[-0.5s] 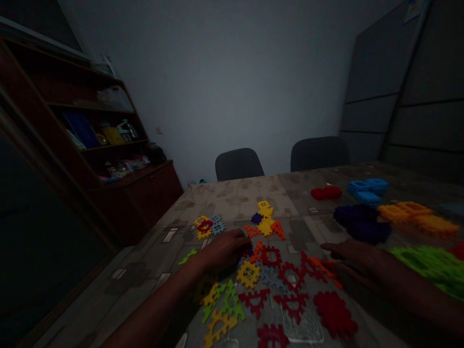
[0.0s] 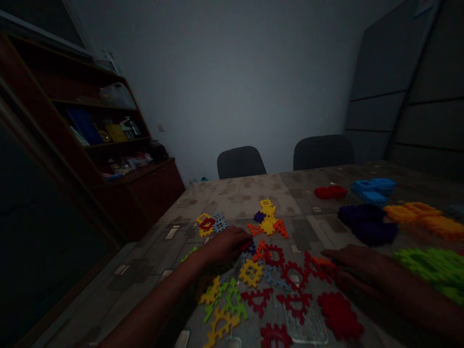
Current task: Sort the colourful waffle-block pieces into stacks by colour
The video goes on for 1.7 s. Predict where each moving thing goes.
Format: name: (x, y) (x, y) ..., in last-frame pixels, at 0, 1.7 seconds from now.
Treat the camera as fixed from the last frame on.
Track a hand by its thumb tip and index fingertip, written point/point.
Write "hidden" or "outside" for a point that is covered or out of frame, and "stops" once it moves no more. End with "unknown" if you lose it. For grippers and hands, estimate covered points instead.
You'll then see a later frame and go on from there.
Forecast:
left hand: (241, 248)/(253, 246) outside/(275, 292)

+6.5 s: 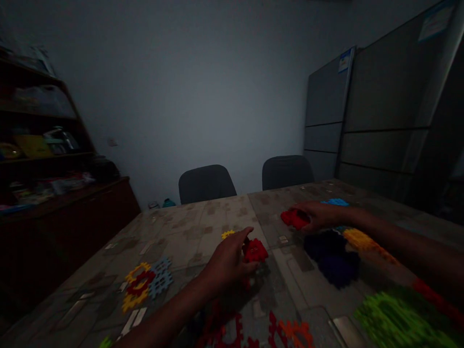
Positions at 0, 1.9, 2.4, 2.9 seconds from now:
small red square waffle piece: (255, 251) (253, 254) (264, 236) (298, 202)
left hand: (253, 267)/(252, 230) (252, 265)/(252, 231) (261, 249)/(263, 219) (245, 258)/(251, 228)

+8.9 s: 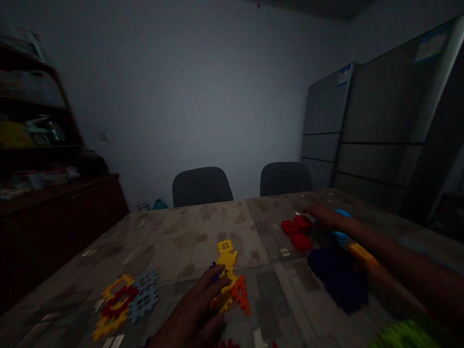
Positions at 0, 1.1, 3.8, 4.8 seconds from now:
left hand: (210, 313)/(226, 280) (210, 314)/(225, 284) (293, 272)/(302, 271) unknown
right hand: (305, 225)/(301, 218) (302, 239)/(302, 235) (305, 230)/(304, 225) (291, 226)/(289, 220)

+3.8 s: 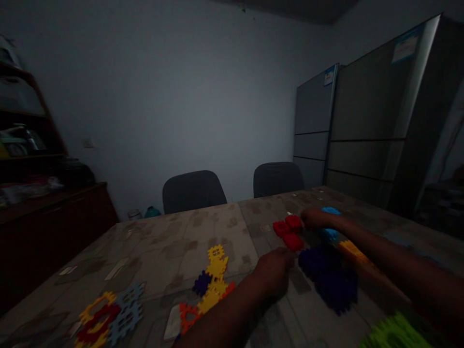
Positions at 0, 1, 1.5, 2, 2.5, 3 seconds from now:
right hand: (297, 230)/(296, 225) (283, 226)/(282, 221) (280, 219)/(272, 214) unknown

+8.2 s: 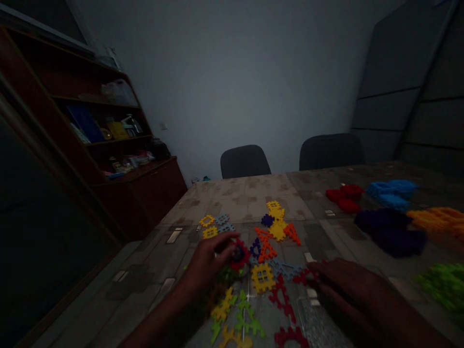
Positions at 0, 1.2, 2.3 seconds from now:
red waffle piece with round hole: hidden (284, 338) outside
right hand: (322, 283)/(304, 273) (317, 302)/(300, 305) outside/(275, 306)

